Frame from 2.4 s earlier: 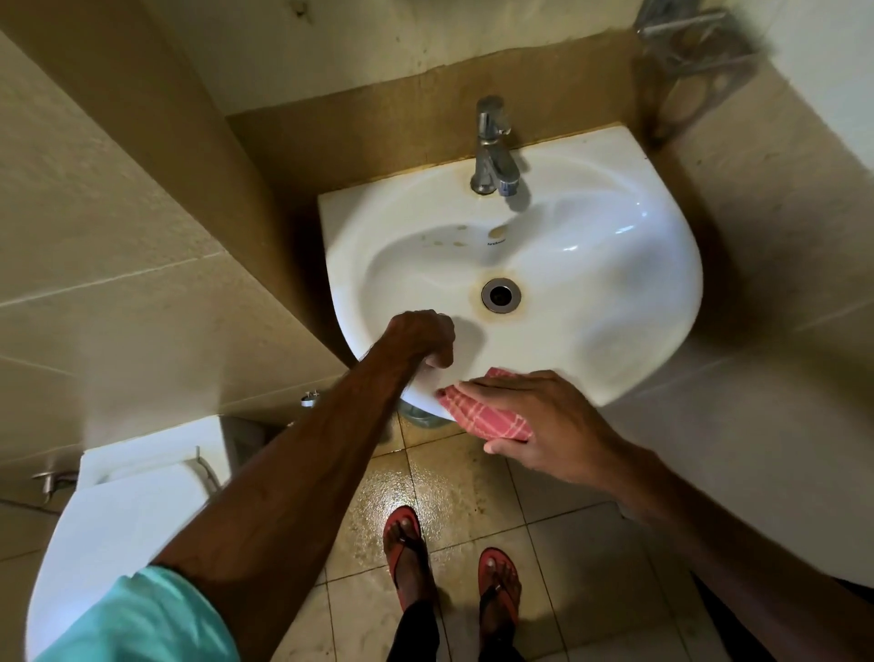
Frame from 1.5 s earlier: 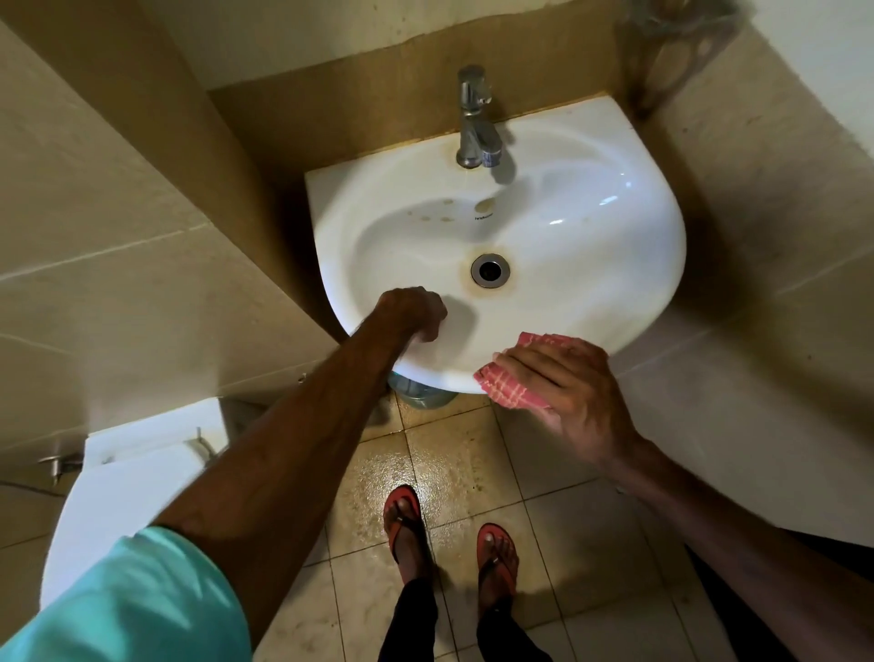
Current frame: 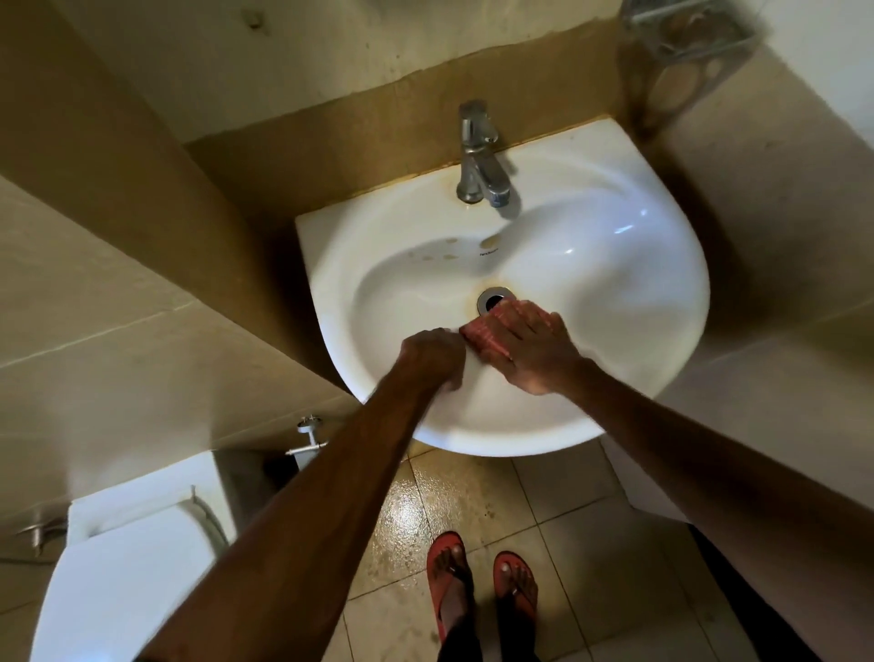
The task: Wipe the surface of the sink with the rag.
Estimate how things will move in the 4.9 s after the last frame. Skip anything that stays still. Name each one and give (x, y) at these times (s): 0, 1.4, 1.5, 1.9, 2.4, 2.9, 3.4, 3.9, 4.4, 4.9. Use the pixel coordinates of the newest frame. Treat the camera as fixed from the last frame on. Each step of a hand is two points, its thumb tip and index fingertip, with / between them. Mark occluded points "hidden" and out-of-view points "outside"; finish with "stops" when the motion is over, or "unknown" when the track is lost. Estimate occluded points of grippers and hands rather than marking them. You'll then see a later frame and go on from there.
red checked rag: (497, 332) (564, 318) (587, 334) (638, 374) (686, 277) (683, 314) (678, 314) (659, 257) (590, 313) (572, 346)
left hand: (453, 379)/(455, 349) (525, 363)/(516, 350) (540, 369)/(529, 358) (549, 374)/(531, 367) (533, 376)/(526, 368) (530, 380)/(528, 373) (525, 384)/(532, 377) (528, 388)/(534, 377) (528, 390)/(533, 378) (531, 387)/(526, 389)
right hand: (487, 347)/(503, 340) (545, 342)/(528, 330) (562, 358)/(557, 353) (602, 395)/(594, 375) (653, 313)/(659, 280) (644, 343)/(663, 300) (655, 343)/(659, 301) (661, 291)/(671, 230) (600, 326)/(595, 284) (593, 352)/(575, 334)

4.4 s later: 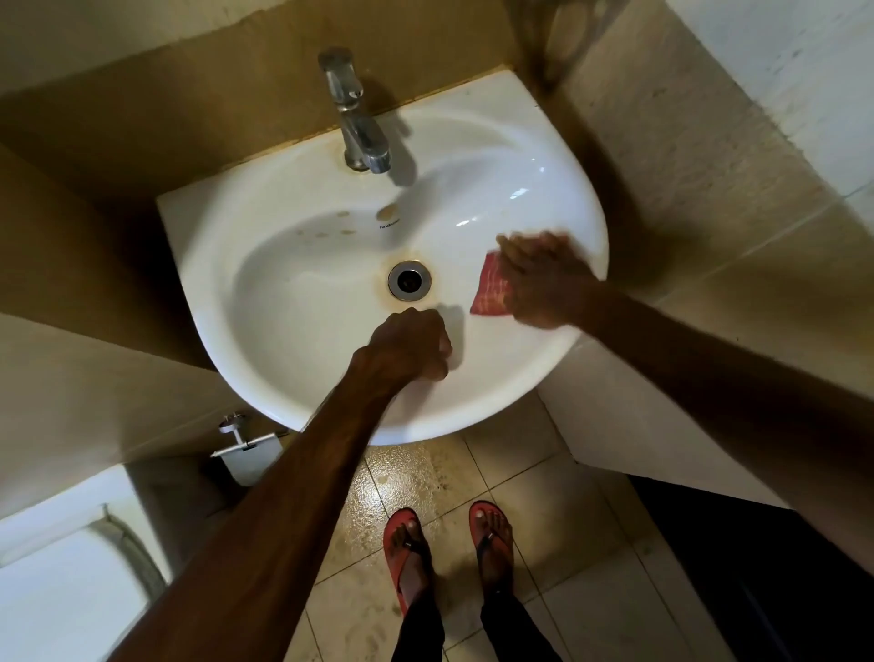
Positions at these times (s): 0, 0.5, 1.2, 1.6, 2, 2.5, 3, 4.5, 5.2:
red checked rag: (500, 283) (483, 318) (491, 230) (431, 278) (413, 280) (548, 186) (421, 255) (565, 207) (547, 171)
left hand: (439, 368)/(446, 355) (440, 365)/(436, 367) (400, 333)/(396, 316) (362, 330)/(357, 314) (382, 300)/(372, 304) (410, 323)/(408, 304) (389, 323)/(381, 312) (496, 292)/(488, 274) (485, 297)/(520, 224)
right hand: (509, 296)/(504, 251) (502, 323)/(486, 305) (511, 264)/(487, 223) (443, 300)/(414, 286) (398, 334)/(376, 298) (550, 222)/(526, 174) (409, 306)/(412, 252) (565, 262)/(544, 229) (550, 207)/(557, 135)

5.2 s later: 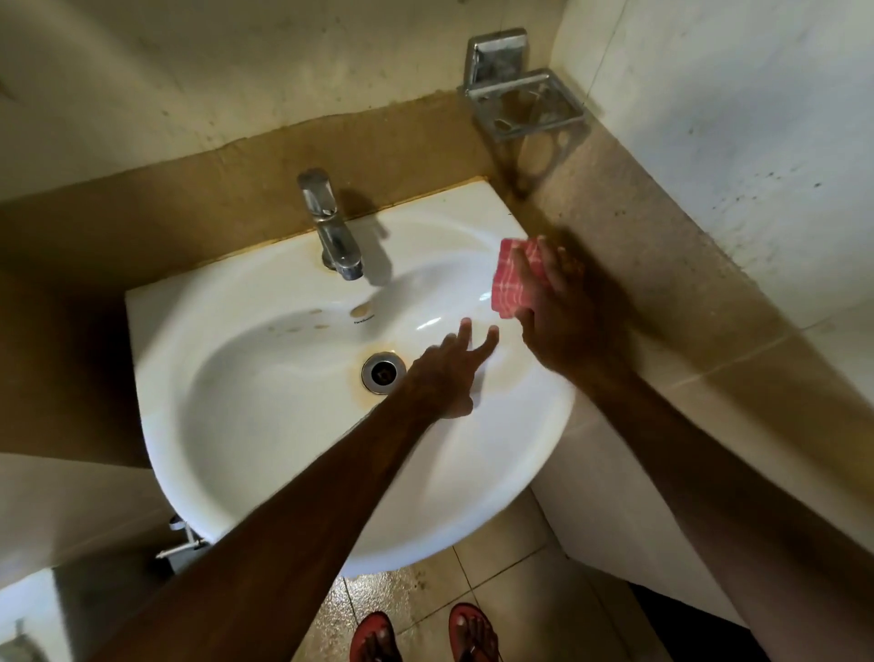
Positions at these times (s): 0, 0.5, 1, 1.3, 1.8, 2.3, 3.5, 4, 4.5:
red checked rag: (519, 276) (523, 291) (472, 215) (469, 205) (479, 223) (508, 266) (424, 271) (431, 265) (385, 284)
left hand: (459, 396)/(494, 324) (474, 374)/(500, 296) (468, 365)/(492, 294) (469, 355)/(491, 295) (470, 353)/(491, 294) (451, 366)/(455, 320) (320, 353)/(308, 289) (313, 355)/(307, 286) (324, 364)/(312, 290)
right hand: (523, 309)/(527, 245) (528, 315)/(537, 267) (487, 222)/(483, 193) (483, 204)/(482, 180) (498, 225)/(493, 203) (522, 287)/(507, 245) (410, 274)/(429, 276) (448, 256)/(447, 262) (368, 286)/(386, 265)

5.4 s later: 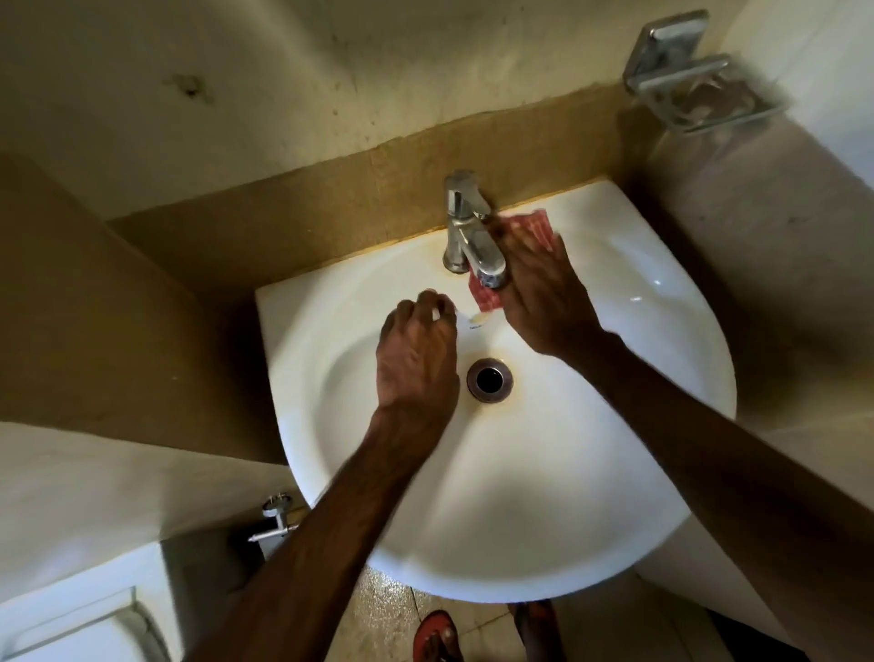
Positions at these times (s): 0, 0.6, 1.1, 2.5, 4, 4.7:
red checked rag: (515, 251) (516, 227) (583, 215) (529, 214) (610, 198) (511, 272)
left hand: (430, 355)/(441, 292) (433, 348)/(444, 281) (447, 347)/(448, 277) (433, 344)/(448, 276) (546, 395)/(560, 355) (497, 386)/(476, 319)
right hand: (502, 268)/(496, 232) (487, 249)/(484, 216) (596, 213)/(605, 178) (504, 237)/(496, 211) (622, 203)/(617, 184) (523, 315)/(477, 276)

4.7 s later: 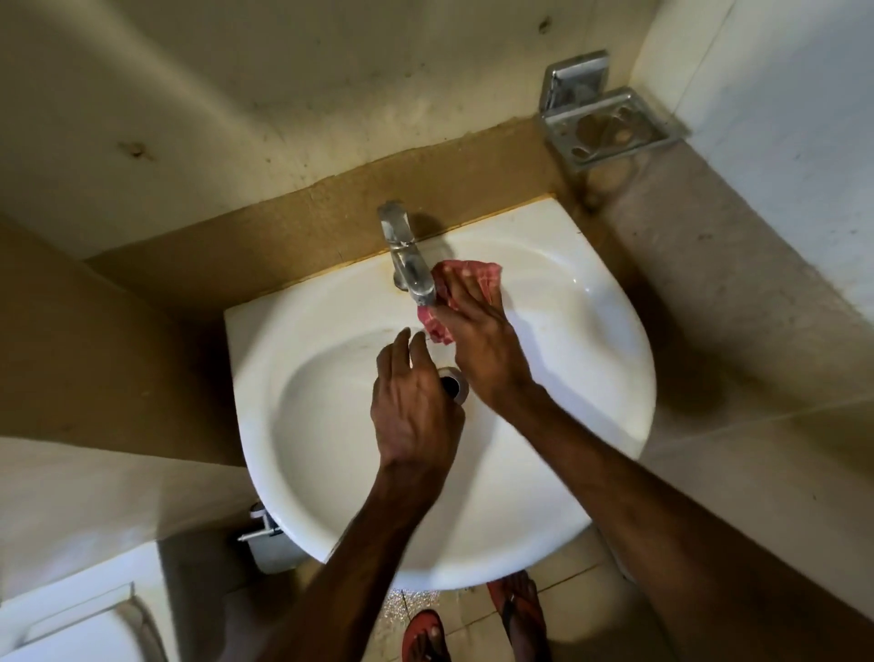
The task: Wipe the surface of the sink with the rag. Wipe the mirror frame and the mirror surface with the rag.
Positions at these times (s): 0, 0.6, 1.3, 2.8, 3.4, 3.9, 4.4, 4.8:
red checked rag: (460, 292) (508, 385) outside hidden hidden hidden hidden hidden
left hand: (439, 398)/(421, 337) (358, 523)/(374, 479) unknown
right hand: (472, 331)/(429, 296) (490, 414)/(489, 417) outside unknown

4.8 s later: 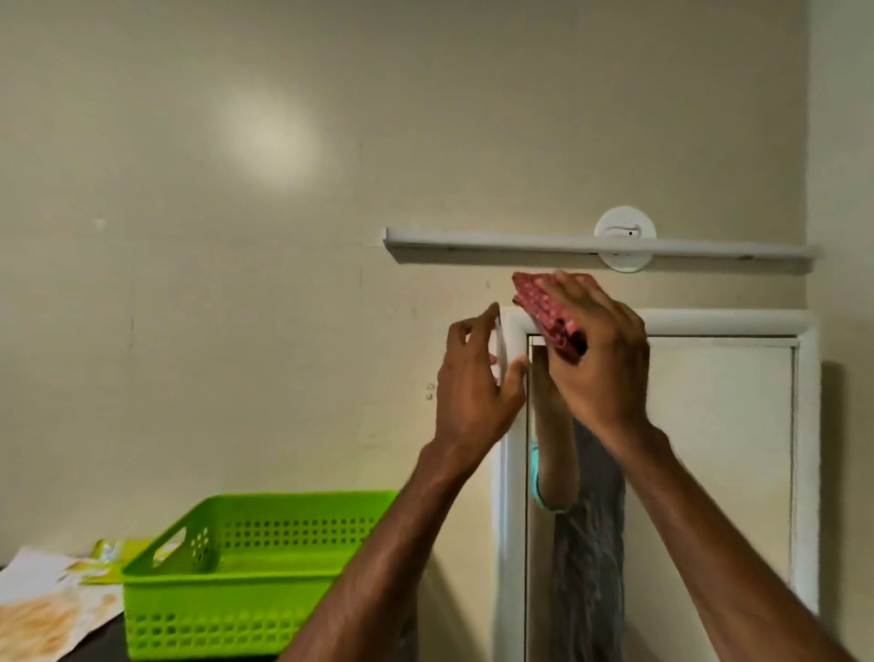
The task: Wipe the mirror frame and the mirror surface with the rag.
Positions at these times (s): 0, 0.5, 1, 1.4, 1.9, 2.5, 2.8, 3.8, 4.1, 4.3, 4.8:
red checked rag: (550, 314) (534, 341) (563, 368) (695, 354) (701, 363) (666, 361) (787, 335) (777, 423) (623, 416) (619, 422) (578, 440)
left hand: (523, 355)/(494, 304) (486, 338)/(495, 307) (511, 330)/(517, 295) (516, 350)/(520, 303) (573, 354)/(571, 307) (569, 352)/(570, 307) (563, 357)/(570, 305) (567, 360)/(565, 302) (559, 353)/(568, 307) (538, 347)/(566, 305) (534, 355)/(566, 307)
right hand: (538, 335)/(558, 277) (489, 370)/(537, 313) (519, 397)/(551, 335) (658, 361)/(714, 320) (659, 379)/(698, 326) (633, 387)/(656, 327) (759, 341)/(796, 296) (755, 426)/(804, 383) (583, 436)/(612, 381) (588, 443)/(606, 382) (545, 459)/(576, 403)

